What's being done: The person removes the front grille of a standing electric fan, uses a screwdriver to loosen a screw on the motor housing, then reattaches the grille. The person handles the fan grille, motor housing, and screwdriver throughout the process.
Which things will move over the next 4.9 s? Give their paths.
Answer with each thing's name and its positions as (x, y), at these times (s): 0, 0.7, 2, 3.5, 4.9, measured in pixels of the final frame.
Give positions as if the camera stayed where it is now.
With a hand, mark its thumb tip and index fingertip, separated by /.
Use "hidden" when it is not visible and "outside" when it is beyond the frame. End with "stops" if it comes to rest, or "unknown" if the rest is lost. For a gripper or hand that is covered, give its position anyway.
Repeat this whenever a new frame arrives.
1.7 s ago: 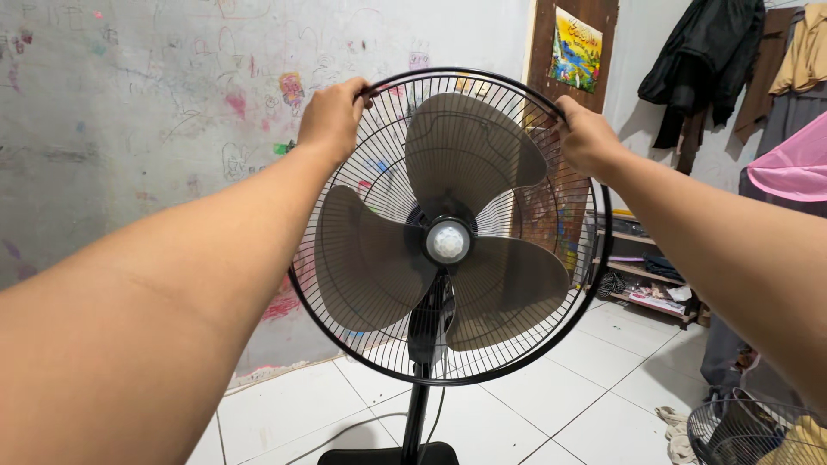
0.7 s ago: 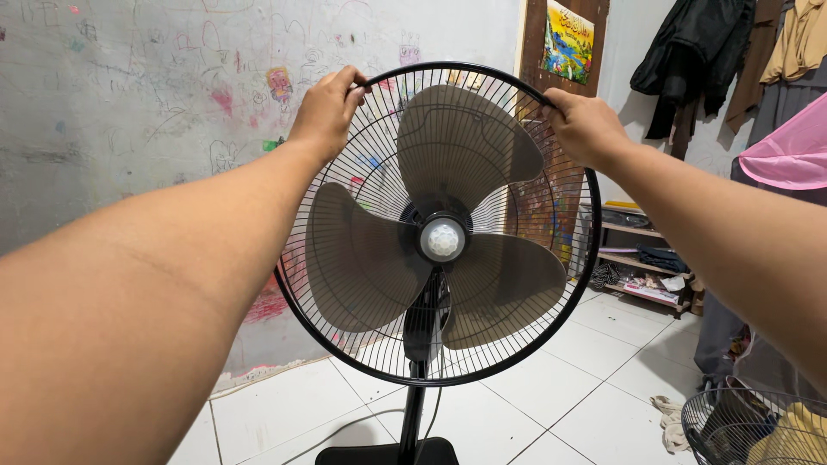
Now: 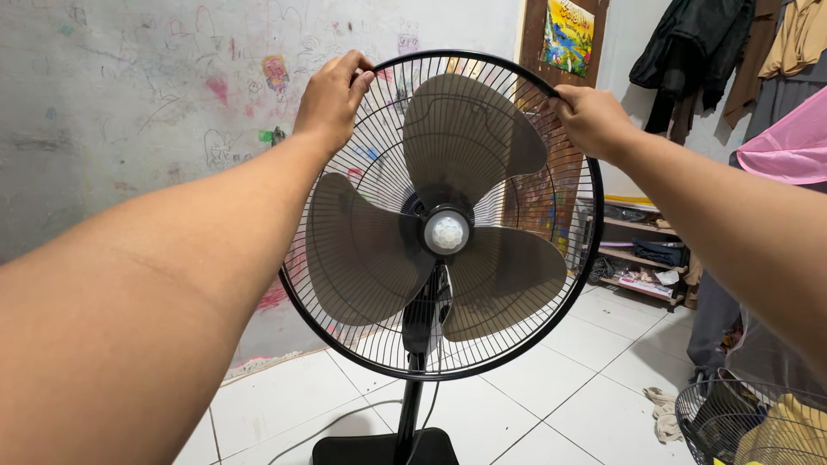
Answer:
black fan guard rim ring: (439, 216) (444, 213) (442, 205) stops
left hand: (371, 74)/(367, 71) (368, 73)/(372, 64) (382, 70)/(379, 61) (358, 79)/(358, 66) (285, 250)/(267, 201)
right hand: (552, 102)/(548, 108) (553, 91)/(550, 82) (541, 85)/(535, 79) (551, 92)/(542, 76) (569, 127)/(565, 107)

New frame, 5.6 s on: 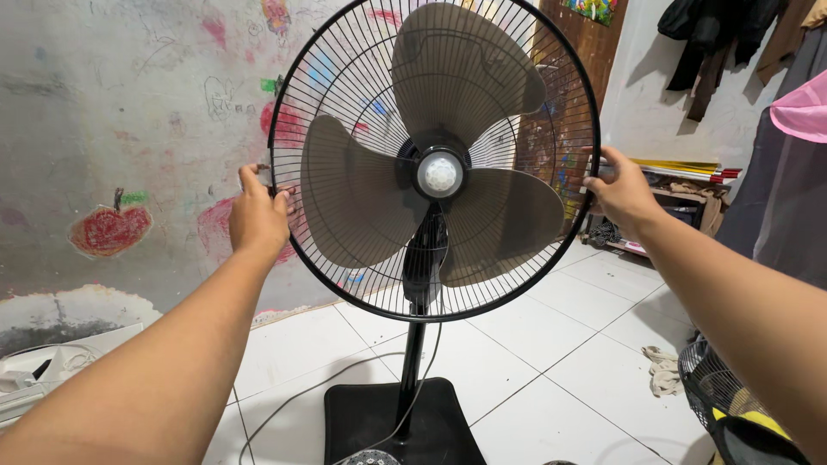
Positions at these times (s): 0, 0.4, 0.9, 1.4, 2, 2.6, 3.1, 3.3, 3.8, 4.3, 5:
left hand: (283, 195)/(254, 167) (284, 210)/(270, 193) (316, 272)/(303, 254) (340, 302)/(323, 266) (340, 298)/(335, 273) (344, 292)/(335, 277) (333, 280)/(329, 270) (309, 256)/(304, 255) (304, 251)/(303, 247) (322, 265)/(315, 251) (330, 261)/(325, 246)
right hand: (588, 178)/(584, 159) (584, 201)/(582, 180) (550, 273)/(558, 250) (529, 297)/(540, 266) (514, 300)/(522, 272) (509, 295)/(524, 283) (531, 277)/(538, 266) (555, 260)/(555, 252) (551, 258)/(555, 256) (542, 261)/(546, 254) (539, 259)/(543, 253)

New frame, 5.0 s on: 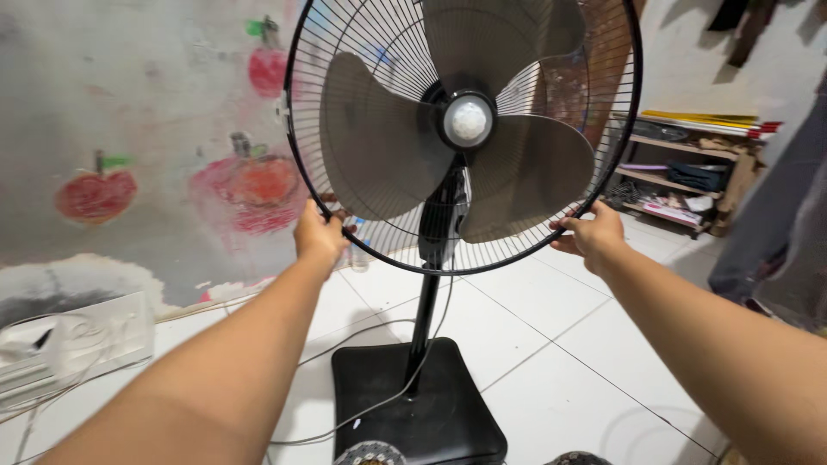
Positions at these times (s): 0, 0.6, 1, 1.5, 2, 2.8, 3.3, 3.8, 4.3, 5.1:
round wire front grille: (823, 359) (823, 359) (823, 359) (823, 359) (823, 359) outside outside outside outside outside
grey and yellow cloth: (824, 437) (824, 437) (824, 437) (824, 437) (824, 437) outside outside (677, 411) (592, 354) (441, 288)
left hand: (340, 218)/(333, 202) (345, 209)/(338, 196) (338, 213)/(331, 203) (372, 213)/(332, 211) (547, 279)/(513, 272) (727, 378)/(678, 375) (690, 394)/(677, 382) (582, 337)/(583, 328) (518, 265)/(525, 257) (431, 173)/(446, 160)
right hand: (565, 220)/(569, 213) (565, 217)/(570, 210) (560, 216)/(562, 212) (643, 205)/(658, 188) outside outside outside outside outside (718, 359)/(687, 412)

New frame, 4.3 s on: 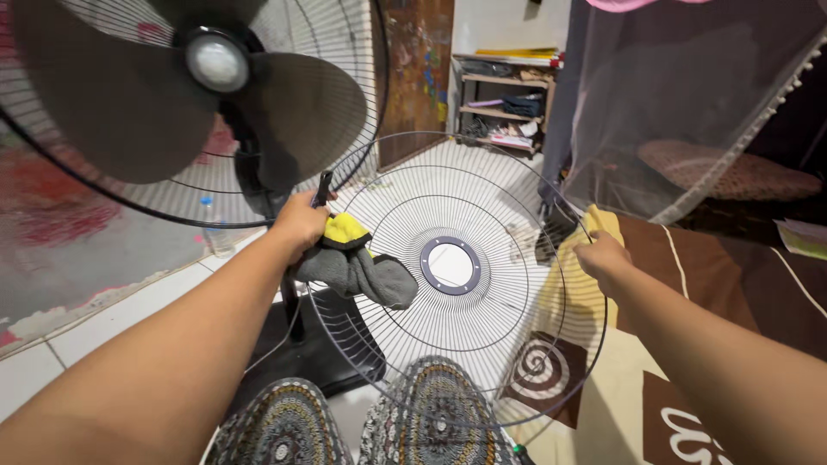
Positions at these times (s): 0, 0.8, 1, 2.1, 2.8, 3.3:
round wire front grille: (452, 269) (283, 278) (247, 297) (317, 364) (216, 262) (179, 230)
grey and yellow cloth: (354, 262) (158, 221) (141, 201) (221, 256) (320, 147) (269, 98)
left hand: (327, 208)/(336, 199) (174, 128)/(194, 113) (175, 103)/(200, 86) (269, 149)/(282, 156) (246, 2)/(261, 12) outside
right hand: (578, 249)/(596, 235) (492, 242)/(479, 291) (491, 235)/(471, 278) (216, 220)/(225, 135) (356, 97)/(346, 69) (283, 28)/(304, 19)

